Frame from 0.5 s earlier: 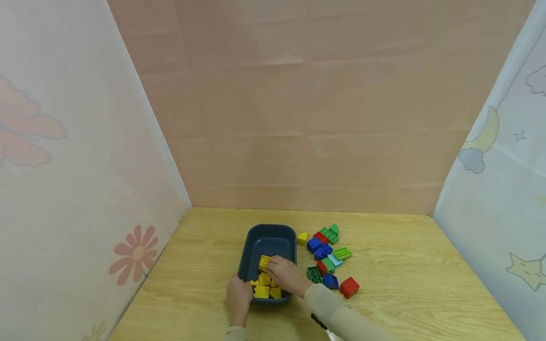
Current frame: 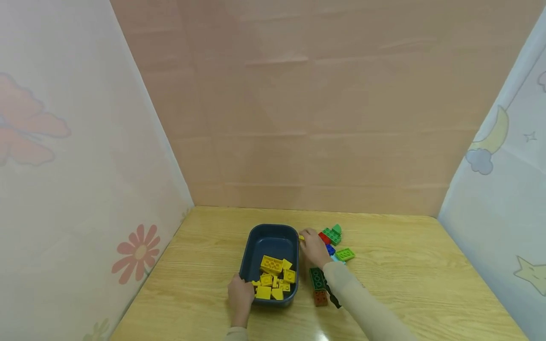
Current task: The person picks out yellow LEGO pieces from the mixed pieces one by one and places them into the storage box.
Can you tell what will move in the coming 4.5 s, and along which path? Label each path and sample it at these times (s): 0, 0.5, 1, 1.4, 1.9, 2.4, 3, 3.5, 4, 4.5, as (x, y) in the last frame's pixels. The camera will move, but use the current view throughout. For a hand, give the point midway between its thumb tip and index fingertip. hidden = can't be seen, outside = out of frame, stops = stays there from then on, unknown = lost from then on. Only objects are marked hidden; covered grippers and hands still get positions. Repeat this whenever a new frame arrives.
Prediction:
small yellow LEGO piece: (302, 238) (303, 237) (302, 238) (304, 239) (303, 234) (285, 250) (282, 258) (283, 260) (285, 262) (286, 264)
right hand: (303, 240) (308, 242) (308, 245) (309, 242) (306, 237) (289, 252) (286, 262) (287, 266) (289, 269) (289, 261)

